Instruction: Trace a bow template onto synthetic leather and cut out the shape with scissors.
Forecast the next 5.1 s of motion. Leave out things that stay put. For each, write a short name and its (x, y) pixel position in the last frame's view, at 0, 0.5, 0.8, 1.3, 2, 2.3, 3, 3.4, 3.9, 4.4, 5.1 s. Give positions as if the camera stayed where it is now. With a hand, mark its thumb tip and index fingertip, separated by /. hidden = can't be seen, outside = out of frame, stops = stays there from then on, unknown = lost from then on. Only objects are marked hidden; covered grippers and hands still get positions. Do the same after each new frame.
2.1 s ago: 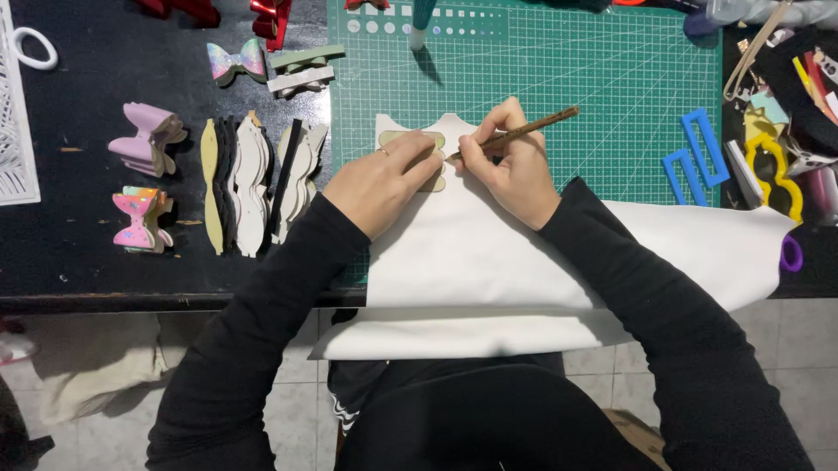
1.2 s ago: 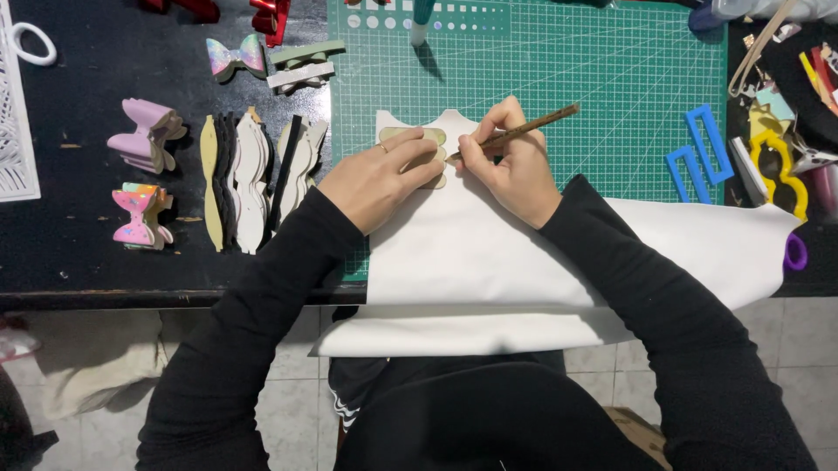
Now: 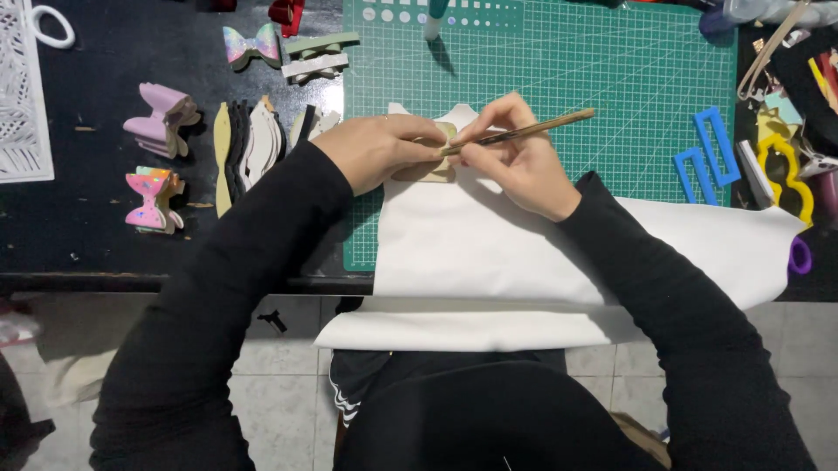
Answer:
brown pencil: (519, 132) (472, 161) (469, 161) (487, 139) (504, 124) (506, 118) (509, 114) (513, 112) (481, 115) (477, 132) (458, 117)
beige scalloped bow template: (424, 152) (421, 154) (421, 154) (423, 153) (421, 152) (421, 153) (422, 153) (422, 153) (410, 155) (409, 163) (375, 188)
left hand: (416, 167)/(442, 157) (415, 171)/(439, 161) (411, 173)/(438, 163) (410, 167)/(445, 157) (408, 173)/(442, 172) (407, 172)/(444, 171) (408, 176)/(445, 174) (411, 175)/(446, 172) (420, 237)/(436, 202) (330, 198)/(325, 185) outside
right hand: (468, 149)/(480, 128) (433, 176)/(445, 167) (429, 176)/(439, 168) (445, 162)/(459, 153) (466, 152)/(484, 142) (466, 147)/(485, 139) (471, 138)/(488, 128) (472, 133)/(490, 123) (423, 160)/(438, 106) (429, 163)/(435, 122) (390, 164)/(399, 118)

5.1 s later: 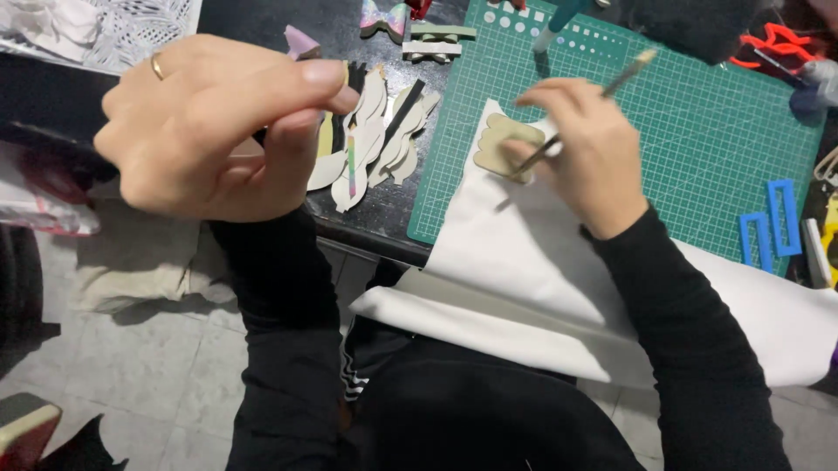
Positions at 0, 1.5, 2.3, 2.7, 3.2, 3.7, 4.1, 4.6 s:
brown pencil: (583, 115) (411, 73) (589, 131) (603, 131) (652, 145) (631, 101) (626, 142) (564, 159)
beige scalloped bow template: (509, 148) (509, 148) (518, 150) (545, 140) (588, 170) (569, 132) (553, 156) (515, 167)
white synthetic leather sheet: (563, 275) (563, 275) (563, 275) (563, 275) (581, 271) (580, 251) stops
pile of bow-shaped cutouts: (363, 141) (367, 124) (368, 108) (380, 112) stops
left hand: (294, 64)/(314, 57) (381, 179)/(363, 136) (407, 117)/(411, 79) (486, 255)/(490, 233) (493, 241)/(480, 217) (497, 238)/(486, 204) (500, 238)/(484, 194) (505, 215)/(507, 163)
right hand: (503, 144)/(529, 104) (376, 70)/(374, 55) (526, 161)/(550, 125) (553, 143)/(566, 122) (597, 167)/(608, 156) (576, 121)/(586, 109) (579, 137)/(576, 137) (519, 155)/(534, 137)

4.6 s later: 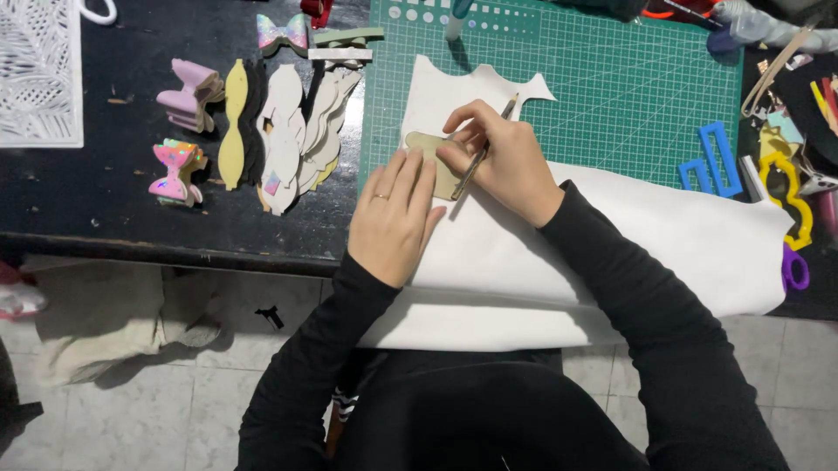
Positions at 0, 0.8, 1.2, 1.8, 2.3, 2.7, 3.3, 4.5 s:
brown pencil: (484, 147) (503, 143) (503, 136) (509, 140) (526, 131) (506, 148) (504, 159) (448, 131)
left hand: (441, 212)/(429, 162) (431, 196)/(427, 164) (431, 195)/(427, 164) (432, 193)/(429, 164) (430, 195)/(429, 164) (425, 197)/(428, 166) (474, 234)/(445, 172) (481, 234)/(444, 183)
right hand: (440, 151)/(452, 129) (457, 148)/(464, 140) (457, 146)/(464, 138) (466, 148)/(469, 134) (490, 140)/(482, 129) (474, 168)/(465, 153) (475, 171)/(461, 153) (417, 157)/(433, 143)

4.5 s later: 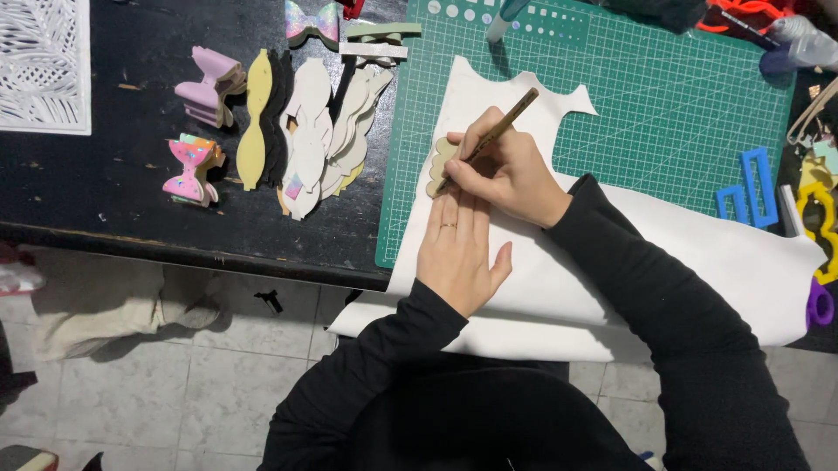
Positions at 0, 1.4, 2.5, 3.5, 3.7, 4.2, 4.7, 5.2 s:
brown pencil: (487, 140) (491, 137) (500, 130) (508, 122) (511, 122) (507, 120) (510, 118) (519, 118)
left hand: (506, 246)/(474, 190) (507, 246)/(476, 189) (506, 245)/(475, 186) (505, 245)/(478, 182) (506, 244)/(481, 180) stops
right hand: (451, 165)/(469, 152) (451, 157)/(465, 148) (459, 144)/(472, 137) (464, 135)/(487, 124) (469, 130)/(491, 122) (464, 132)/(485, 122) (467, 127)/(487, 117) (476, 123)/(497, 116)

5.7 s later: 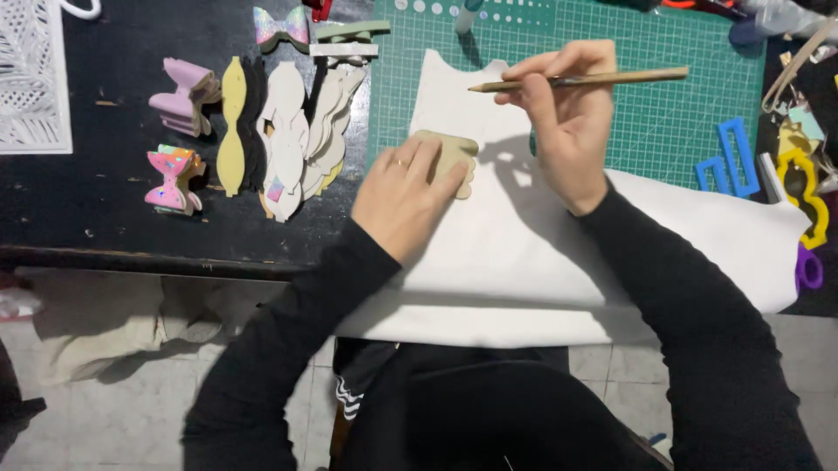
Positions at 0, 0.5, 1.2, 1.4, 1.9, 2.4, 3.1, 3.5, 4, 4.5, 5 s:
brown pencil: (580, 80) (493, 169) (488, 171) (493, 166) (514, 152) (528, 153) (534, 149) (537, 147) (539, 148) (543, 144) (545, 144)
left hand: (440, 191)/(460, 161) (437, 179)/(454, 166) (431, 184)/(451, 177) (432, 184)/(445, 175) (422, 184)/(445, 178) (426, 190)/(451, 178) (429, 192)/(465, 179) stops
right hand: (533, 76)/(558, 64) (456, 178)/(479, 163) (450, 181)/(471, 169) (453, 175)/(474, 163) (472, 170)/(491, 159) (484, 171)/(506, 159) (494, 160)/(517, 152) (496, 153)/(520, 149) (494, 155)/(519, 150) (502, 146)/(527, 141) (501, 145)/(525, 140)

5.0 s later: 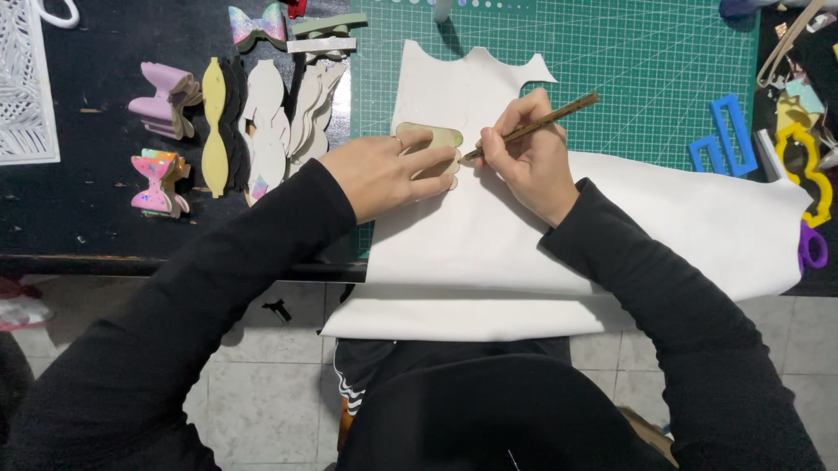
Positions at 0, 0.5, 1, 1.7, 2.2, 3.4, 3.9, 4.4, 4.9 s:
brown pencil: (530, 127) (532, 126) (527, 125) (530, 120) (529, 123) (539, 121) (548, 144) (498, 169) (482, 191)
beige scalloped bow template: (428, 156) (427, 159) (427, 160) (426, 162) (426, 165) (423, 168) (422, 123) (412, 226) (411, 232)
left hand: (415, 183)/(448, 171) (417, 183)/(450, 176) (417, 185)/(448, 180) (418, 188)/(444, 183) (417, 189)/(444, 182) (417, 183)/(415, 121) (404, 122)/(394, 107) (407, 224)/(387, 195) (389, 229)/(379, 231)
right hand: (485, 131)/(510, 124) (488, 128)/(512, 121) (482, 129)/(507, 122) (487, 120)/(510, 115) (486, 120)/(507, 116) (505, 113)/(501, 93) (523, 97)/(510, 64) (444, 188)/(442, 149) (434, 211)/(440, 199)

